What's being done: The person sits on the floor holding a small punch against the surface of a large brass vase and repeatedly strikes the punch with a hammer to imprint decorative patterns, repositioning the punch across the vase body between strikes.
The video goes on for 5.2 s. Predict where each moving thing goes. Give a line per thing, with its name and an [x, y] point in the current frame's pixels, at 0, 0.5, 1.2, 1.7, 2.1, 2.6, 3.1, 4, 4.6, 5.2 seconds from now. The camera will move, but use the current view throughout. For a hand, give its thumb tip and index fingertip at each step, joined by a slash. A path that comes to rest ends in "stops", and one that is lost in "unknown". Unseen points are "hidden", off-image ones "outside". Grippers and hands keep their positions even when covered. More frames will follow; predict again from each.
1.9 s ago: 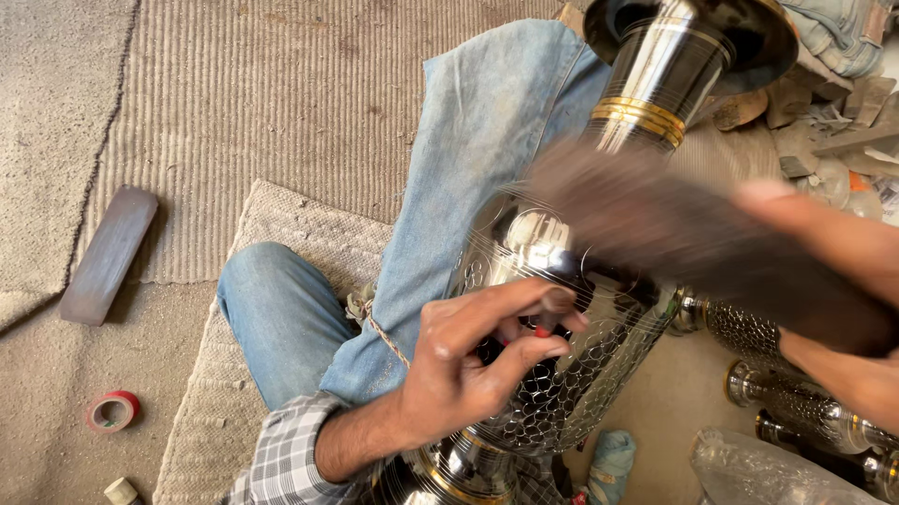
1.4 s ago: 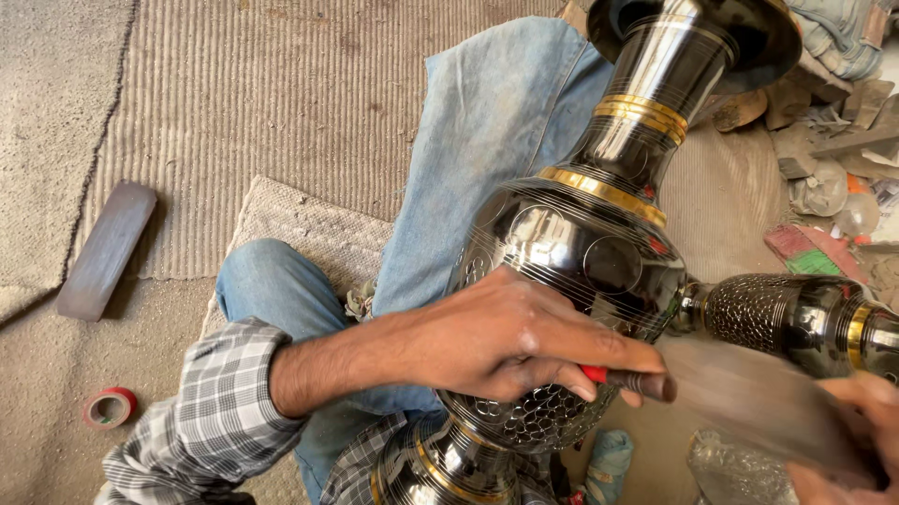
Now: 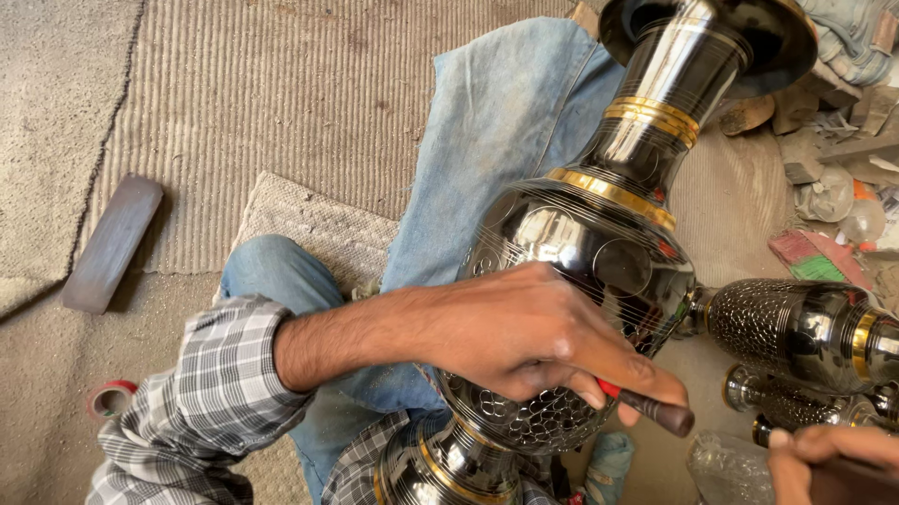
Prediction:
small metal punch with red band: [643, 404] [540, 304] [623, 354] [643, 436] [609, 331] [573, 333] [551, 319] [623, 422] [362, 273] [415, 281]
dark wooden mallet bar: [843, 474] [708, 278] [762, 372] [795, 477] [805, 448] [711, 328] [692, 283] [689, 456] [640, 447] [652, 357]
left hand: [583, 374]/[678, 383] [561, 335]/[537, 277] [609, 376]/[661, 324] [567, 395]/[684, 425] [605, 356]/[648, 317] [571, 352]/[593, 298] [568, 346]/[555, 296] [557, 387]/[666, 409] [387, 282]/[368, 247] [434, 300]/[407, 240]
right hand: [768, 423]/[787, 422] [783, 336]/[809, 260] [784, 390]/[812, 361] [759, 433]/[790, 429] [746, 419]/[771, 421] [776, 356]/[797, 312] [779, 336]/[748, 260] [721, 423]/[713, 425] [579, 414]/[655, 417] [567, 394]/[610, 363]

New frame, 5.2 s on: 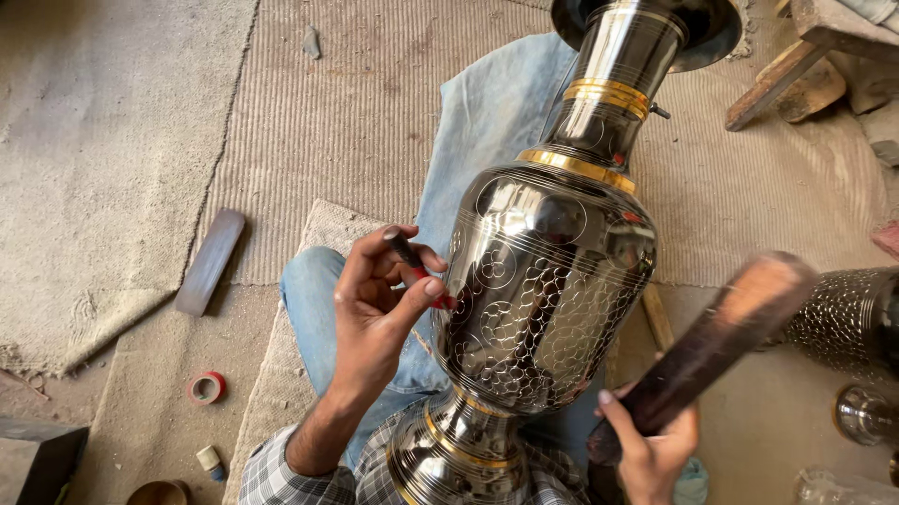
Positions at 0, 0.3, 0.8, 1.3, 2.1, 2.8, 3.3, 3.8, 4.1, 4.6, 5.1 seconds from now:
small metal punch with red band: [419, 267] [442, 248] [483, 259] [483, 268] [465, 269] [508, 267] [556, 312] [574, 306] [498, 263] [487, 286] [475, 279]
dark wooden mallet bar: [702, 358] [780, 335] [680, 220] [567, 171] [516, 125] [665, 217] [747, 353] [769, 386] [694, 252] [587, 224] [571, 204]
left hand: [436, 282]/[410, 232] [462, 264]/[439, 211] [500, 284]/[488, 229] [501, 290]/[484, 239] [491, 281]/[448, 240] [525, 291]/[518, 236] [528, 315]/[574, 277] [544, 310]/[592, 280] [519, 286]/[501, 231] [508, 292]/[470, 249] [510, 289]/[464, 253]
right hand: [608, 399]/[656, 366] [665, 387]/[723, 329] [726, 300]/[737, 186] [660, 211]/[584, 103] [635, 133]/[497, 74] [772, 238]/[678, 152] [816, 411]/[806, 325] [791, 401]/[826, 375] [796, 318]/[761, 228] [734, 236]/[588, 164] [735, 200]/[578, 157]

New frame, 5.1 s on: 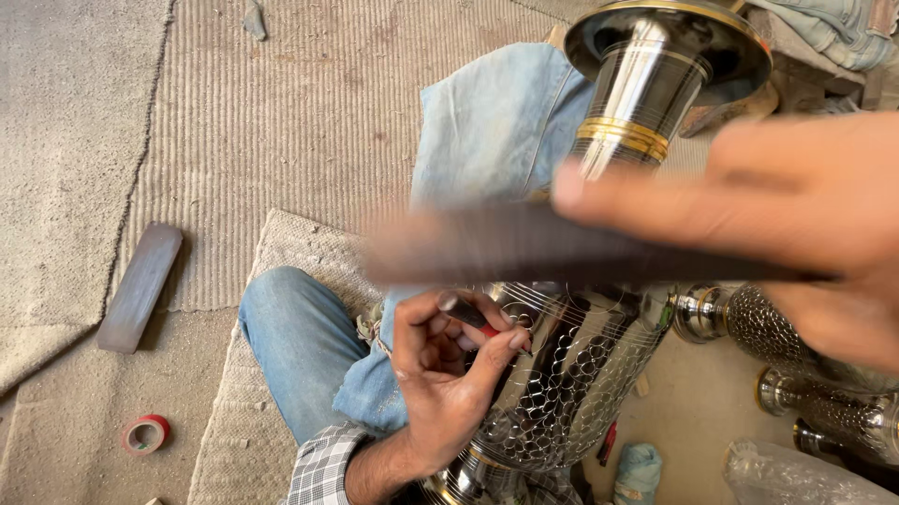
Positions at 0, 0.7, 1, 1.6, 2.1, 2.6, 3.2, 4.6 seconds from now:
small metal punch with red band: [478, 321] [606, 355] [623, 402] [634, 421] [582, 296] [508, 296] [576, 320] [656, 407]
dark wooden mallet bar: [583, 247] [774, 349] [752, 423] [776, 478] [817, 386] [726, 228] [892, 175] [762, 477]
left hand: [514, 331]/[466, 295] [586, 378]/[624, 329] [572, 394]/[648, 387] [580, 406]/[679, 419] [584, 333]/[622, 307] [539, 325]/[503, 262] [575, 345]/[593, 284] [595, 397]/[697, 396]
right hand: [746, 251]/[598, 203] [816, 371]/[823, 338] [769, 417]/[807, 413] [784, 442]/[804, 470] [721, 418]/[812, 366] [750, 310]/[781, 257] [784, 340]/[795, 268] [763, 442]/[786, 460]

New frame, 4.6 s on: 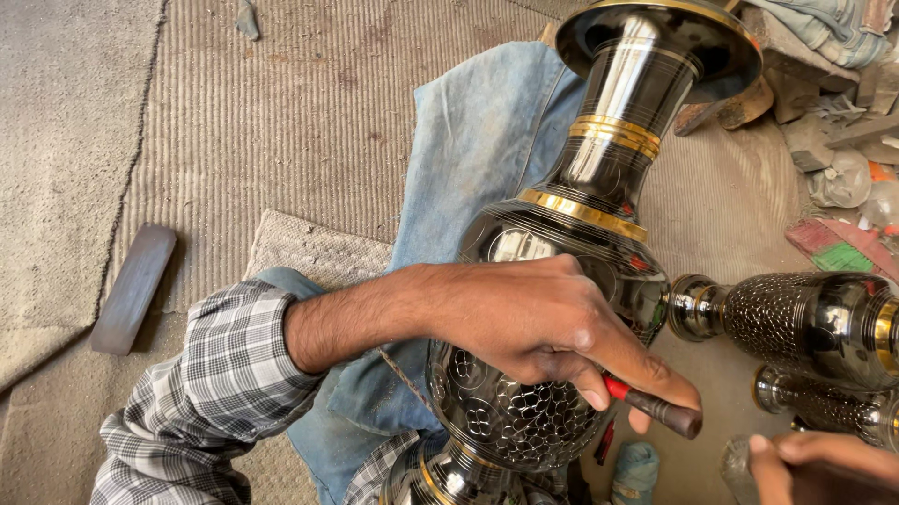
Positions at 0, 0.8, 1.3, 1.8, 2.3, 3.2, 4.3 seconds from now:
small metal punch with red band: [650, 404] [561, 293] [524, 308] [533, 314] [616, 353] [655, 404] [538, 313]
dark wooden mallet bar: [759, 474] [772, 336] [660, 275] [638, 265] [748, 366] [784, 458] [643, 270]
left hand: [589, 395]/[690, 393] [566, 333]/[581, 275] [546, 325]/[520, 277] [554, 327]/[528, 290] [588, 357]/[657, 326] [587, 379]/[703, 396] [557, 318]/[533, 269]
right hand: [759, 439]/[782, 457] [768, 396]/[811, 357] [765, 319]/[732, 247] [749, 301]/[702, 228] [796, 394]/[814, 360] [787, 432]/[806, 436] [758, 294]/[723, 194]

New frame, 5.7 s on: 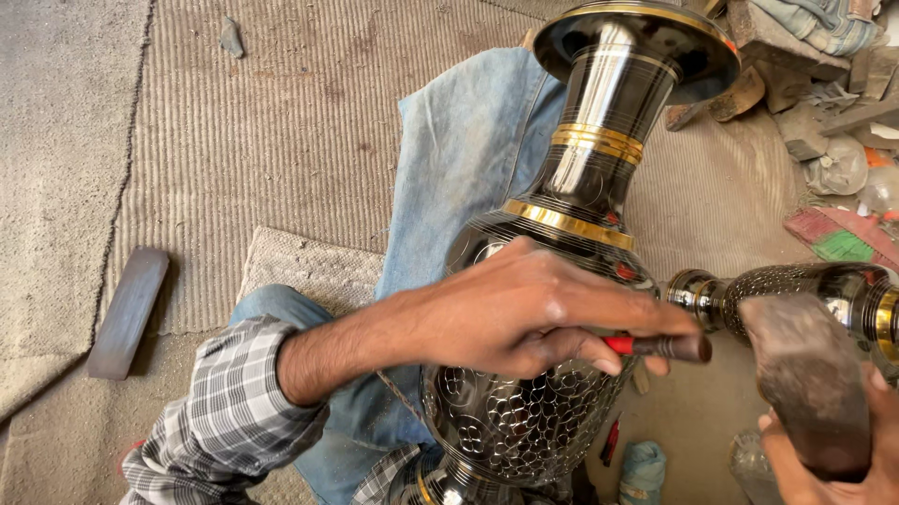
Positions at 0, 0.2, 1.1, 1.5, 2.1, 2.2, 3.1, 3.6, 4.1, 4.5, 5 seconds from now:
small metal punch with red band: [655, 346] [659, 394] [600, 310] [577, 303] [504, 298] [531, 310] [665, 400] [652, 370] [613, 319] [579, 307] [526, 278]
dark wooden mallet bar: [808, 382] [795, 419] [861, 285] [844, 173] [857, 91] [662, 259] [860, 475] [871, 455] [766, 301] [716, 274] [810, 121]
left hand: [617, 375]/[687, 336] [607, 388]/[709, 380] [583, 337]/[626, 277] [567, 327]/[584, 271] [548, 316]/[499, 276] [557, 317]/[528, 277] [589, 375]/[700, 375] [604, 369]/[686, 345] [585, 337]/[633, 281] [567, 320]/[588, 258] [553, 310]/[541, 262]
right hand: [769, 408]/[800, 377] [760, 424]/[790, 405] [806, 365]/[825, 356] [796, 319]/[793, 259] [769, 225]/[727, 109] [760, 268]/[717, 164] [771, 415]/[805, 407] [801, 414]/[831, 423] [787, 350]/[812, 323] [785, 317]/[800, 252] [755, 262]/[734, 171]

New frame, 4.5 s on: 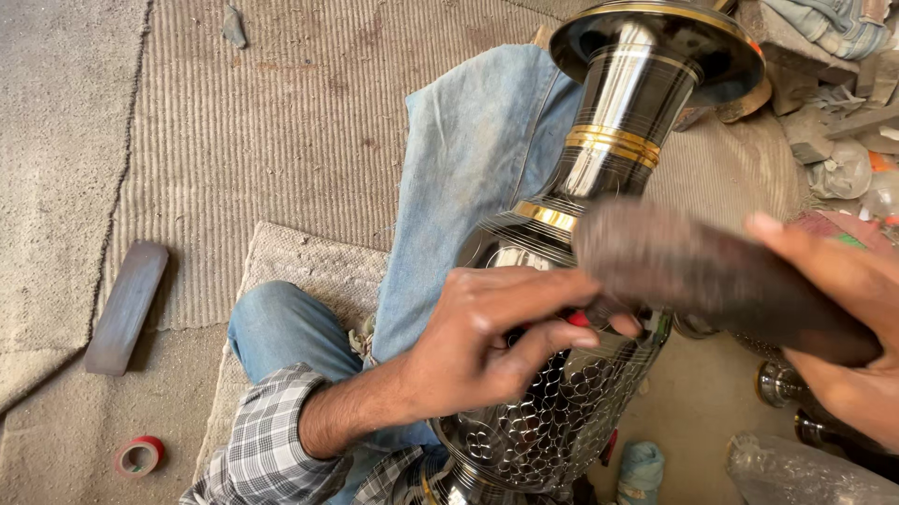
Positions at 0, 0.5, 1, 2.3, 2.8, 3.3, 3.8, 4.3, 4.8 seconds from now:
small metal punch with red band: [591, 311] [537, 280] [603, 309] [525, 283] [318, 365] [347, 372] [479, 368] [498, 376] [550, 414]
dark wooden mallet bar: [723, 278] [828, 126] [765, 296] [677, 235] [626, 390] [624, 418] [767, 473] [735, 314] [733, 366]
left hand: [578, 324]/[602, 262] [564, 313]/[553, 264] [593, 344]/[619, 279] [539, 300]/[526, 250] [330, 359]/[302, 331] [363, 379]/[346, 349] [497, 394]/[478, 337] [516, 399]/[502, 359] [550, 431]/[565, 391]
right hand: [792, 322]/[811, 257] [766, 267]/[749, 175] [759, 269]/[758, 208] [765, 284]/[766, 192] [607, 403]/[629, 374] [596, 441]/[639, 386] [693, 493]/[739, 427] [770, 386]/[792, 382] [799, 428]/[794, 373]

